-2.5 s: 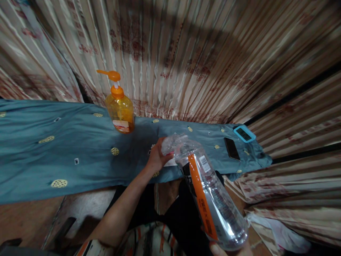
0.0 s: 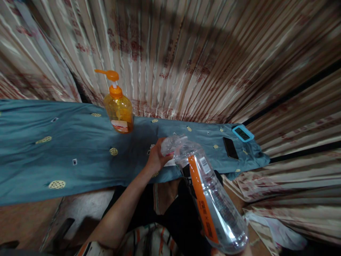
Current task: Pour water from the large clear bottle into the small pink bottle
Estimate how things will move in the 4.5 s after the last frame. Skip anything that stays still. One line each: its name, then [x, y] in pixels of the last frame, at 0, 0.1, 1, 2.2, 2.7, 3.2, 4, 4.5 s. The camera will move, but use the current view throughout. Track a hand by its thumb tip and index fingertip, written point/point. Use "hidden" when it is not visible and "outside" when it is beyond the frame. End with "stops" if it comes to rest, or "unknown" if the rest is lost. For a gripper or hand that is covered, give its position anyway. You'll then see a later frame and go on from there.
right hand: [218, 225]/[222, 210] [219, 222]/[223, 207] [211, 238]/[226, 207] unknown

